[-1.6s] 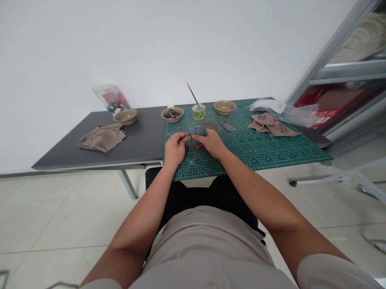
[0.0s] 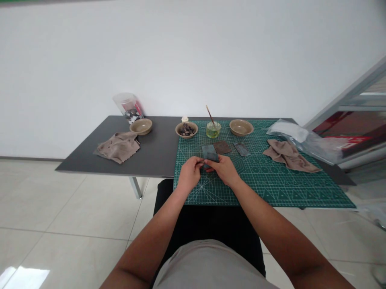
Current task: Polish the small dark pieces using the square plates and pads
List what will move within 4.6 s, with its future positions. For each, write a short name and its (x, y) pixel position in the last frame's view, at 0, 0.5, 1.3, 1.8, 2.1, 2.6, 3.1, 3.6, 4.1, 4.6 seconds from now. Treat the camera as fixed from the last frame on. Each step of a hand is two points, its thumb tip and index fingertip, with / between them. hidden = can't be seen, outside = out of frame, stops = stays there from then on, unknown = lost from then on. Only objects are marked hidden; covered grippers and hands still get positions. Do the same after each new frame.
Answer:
left hand: (199, 164)/(204, 164) (198, 164)/(202, 166) (199, 164)/(202, 166) (202, 161)/(201, 157) (202, 163)/(202, 161) (200, 164)/(202, 164) (201, 165)/(203, 164) (199, 162)/(203, 157) (203, 166)/(203, 169) (203, 165)/(204, 167)
right hand: (203, 161)/(203, 161) (203, 163)/(203, 162) (202, 161)/(204, 161) (208, 158)/(209, 156) (205, 162)/(207, 159) (203, 163)/(204, 161) (202, 165)/(204, 162) (210, 157)/(211, 155) (205, 164)/(206, 161) (205, 162)/(207, 160)

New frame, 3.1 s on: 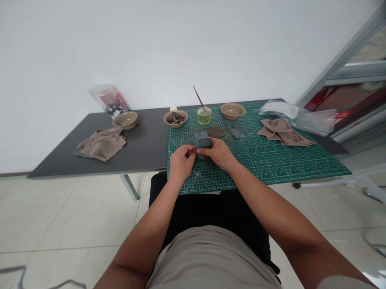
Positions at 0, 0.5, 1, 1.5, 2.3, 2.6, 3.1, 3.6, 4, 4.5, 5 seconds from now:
grey square sanding pad: (204, 144) (207, 139) (202, 144) (203, 142) (204, 142) (205, 139) (201, 143) (194, 151) stops
small dark piece: (195, 150) (194, 145) (197, 152) (197, 151) (198, 150) (195, 146) (195, 151) (187, 146) (192, 147) (201, 146) (199, 149)
left hand: (194, 152)/(196, 151) (192, 149)/(195, 144) (196, 152)/(197, 155) (197, 152)/(198, 154) (196, 152)/(199, 154) (196, 147)/(196, 147) (196, 153)/(196, 147) (189, 145)/(187, 143) (193, 146)/(193, 147) (193, 148)/(195, 149) (195, 158)/(195, 151)
right hand: (195, 151)/(198, 147) (202, 141)/(204, 140) (198, 149)/(199, 146) (198, 147)/(200, 145) (198, 147)/(201, 144) (201, 142)/(202, 140) (197, 145)/(198, 144) (197, 155)/(188, 151) (195, 152)/(191, 139) (200, 147)/(202, 144) (197, 151)/(199, 146)

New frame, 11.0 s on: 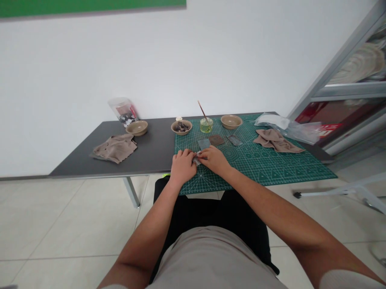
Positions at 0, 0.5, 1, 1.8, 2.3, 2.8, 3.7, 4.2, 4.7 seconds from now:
grey square sanding pad: (197, 159) (197, 157) (198, 158) (198, 158) (198, 157) (197, 158) (198, 158) (201, 147) (201, 149)
small dark piece: (197, 156) (198, 161) (203, 160) (199, 162) (202, 159) (197, 157) (190, 155) (193, 145) (195, 148)
left hand: (194, 161)/(196, 156) (194, 161)/(196, 156) (194, 162)/(196, 156) (195, 162)/(196, 157) (195, 161)/(196, 157) (196, 159)/(197, 153) (191, 155)/(188, 154) (194, 147)/(191, 147) (196, 151)/(194, 149)
right hand: (198, 159)/(196, 160) (199, 165)/(197, 166) (202, 162)/(201, 162) (200, 164)/(198, 166) (201, 160)/(201, 162) (198, 160)/(197, 157) (199, 162)/(198, 153) (203, 150)/(202, 148) (202, 150)/(199, 146)

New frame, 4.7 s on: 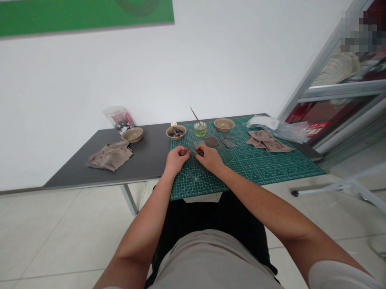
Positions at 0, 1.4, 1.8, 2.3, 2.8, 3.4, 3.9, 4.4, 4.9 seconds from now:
grey square sanding pad: (196, 153) (190, 153) stops
left hand: (191, 154)/(189, 153) (189, 153)/(188, 155) (188, 154)/(187, 157) (186, 156)/(187, 157) (189, 153)/(187, 155) (189, 154)/(187, 155) (188, 155)/(186, 157) (187, 157)/(185, 160) (189, 155)/(188, 157)
right hand: (197, 153)/(194, 150) (193, 155)/(187, 147) (192, 155)/(187, 148) (192, 157)/(184, 149) (193, 155)/(188, 146) (193, 156)/(187, 146) (193, 156)/(187, 148) (191, 158)/(183, 152) (193, 156)/(188, 148)

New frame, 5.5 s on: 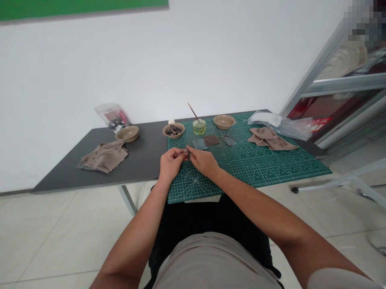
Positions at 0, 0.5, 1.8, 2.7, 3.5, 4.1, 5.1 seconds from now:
right hand: (191, 155)/(186, 147) (194, 152)/(188, 145) (190, 157)/(186, 147) (190, 157)/(184, 148) (195, 151)/(190, 146) (191, 152)/(187, 151) (191, 153)/(189, 154)

